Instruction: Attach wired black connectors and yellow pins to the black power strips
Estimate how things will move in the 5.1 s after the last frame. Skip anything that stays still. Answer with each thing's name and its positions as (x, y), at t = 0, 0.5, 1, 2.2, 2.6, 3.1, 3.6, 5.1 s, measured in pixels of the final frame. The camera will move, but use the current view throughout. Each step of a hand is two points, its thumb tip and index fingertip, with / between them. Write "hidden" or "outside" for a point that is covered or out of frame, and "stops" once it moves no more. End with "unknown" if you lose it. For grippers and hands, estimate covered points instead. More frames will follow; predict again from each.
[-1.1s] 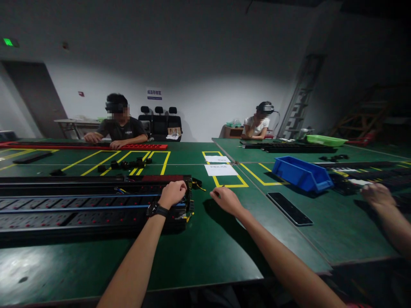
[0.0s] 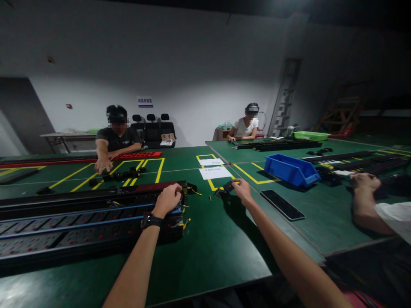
black wired connector: (192, 187) (192, 187) (192, 187) (192, 187) (192, 187) (192, 187) (192, 189) (203, 185)
left hand: (178, 192)/(181, 191) (183, 203)/(181, 206) (181, 205)/(180, 207) (182, 194)/(180, 199) (192, 197)/(192, 203) (191, 193)/(194, 191) (177, 195)/(176, 199) (179, 196)/(181, 196)
right hand: (236, 184)/(233, 182) (227, 191)/(232, 190) (229, 193)/(232, 192) (214, 187)/(214, 187) (191, 206)/(193, 210) (204, 201)/(207, 202) (201, 190)/(202, 187) (186, 196)/(182, 191)

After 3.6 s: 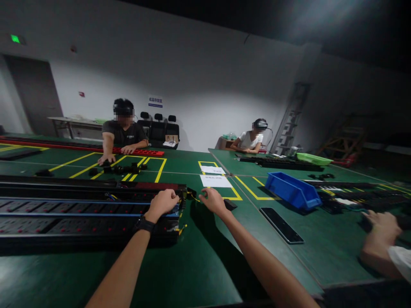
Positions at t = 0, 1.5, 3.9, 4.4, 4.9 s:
black wired connector: (191, 193) (204, 191) stops
left hand: (176, 198)/(175, 201) (178, 199)/(180, 199) (175, 194)/(176, 195) (179, 204)/(181, 203) (182, 212)/(181, 217)
right hand: (200, 196)/(202, 193) (185, 200)/(182, 194) unknown

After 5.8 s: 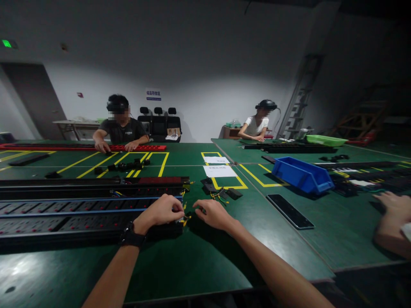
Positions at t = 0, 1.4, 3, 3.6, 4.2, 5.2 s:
black wired connector: (223, 195) (223, 195) (214, 189) (203, 200) (196, 204) (190, 223)
left hand: (183, 214)/(183, 218) (187, 216)/(184, 220) (189, 214)/(181, 222) (195, 195)/(191, 207) (193, 200)/(193, 201) (187, 211)/(187, 216)
right hand: (198, 211)/(193, 209) (194, 214)/(195, 212) (217, 186)/(214, 183) (205, 199)/(203, 193) (199, 199)/(197, 193) (196, 222)/(196, 217)

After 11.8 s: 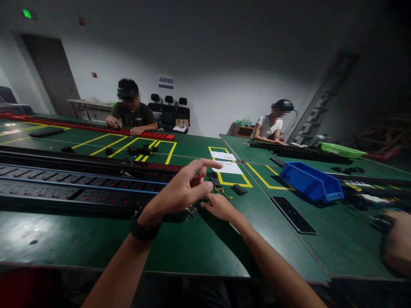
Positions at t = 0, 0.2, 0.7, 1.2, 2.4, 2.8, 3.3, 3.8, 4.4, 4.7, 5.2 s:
short yellow pin wire: hidden hidden hidden hidden (221, 186) (220, 189) (218, 190) (214, 189) (228, 196) stops
left hand: (211, 188)/(220, 172) (195, 172)/(197, 168) (187, 178)/(187, 180) (187, 181)/(187, 184) (186, 182)/(186, 184) (186, 182)/(186, 185) (187, 181)/(187, 184) (190, 180)/(190, 183) (190, 174)/(192, 176) (185, 173)/(186, 174) (185, 174)/(186, 176)

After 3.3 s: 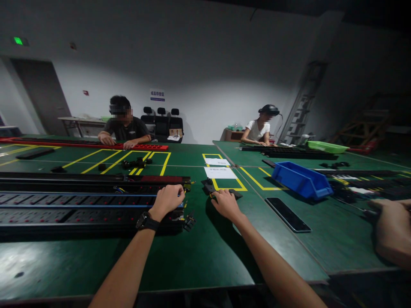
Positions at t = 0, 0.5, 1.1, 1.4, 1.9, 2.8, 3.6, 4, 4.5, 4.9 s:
short yellow pin wire: (214, 198) (211, 198) (225, 203) (225, 203) (225, 203) (225, 203) (225, 203) hidden hidden hidden
left hand: (182, 192)/(182, 195) (185, 191)/(185, 194) (185, 185)/(188, 186) (180, 184)/(181, 184) (180, 185)/(181, 186) (180, 186)/(181, 187) (184, 190)/(184, 189) (185, 190)/(188, 189) stops
right hand: (214, 200)/(214, 198) (213, 199)/(212, 197) (189, 189)/(189, 183) (190, 194)/(185, 188) (189, 194)/(185, 188) (192, 199)/(184, 189) (199, 193)/(194, 184) (222, 187)/(220, 188) (210, 186)/(211, 192) (206, 185)/(213, 188)

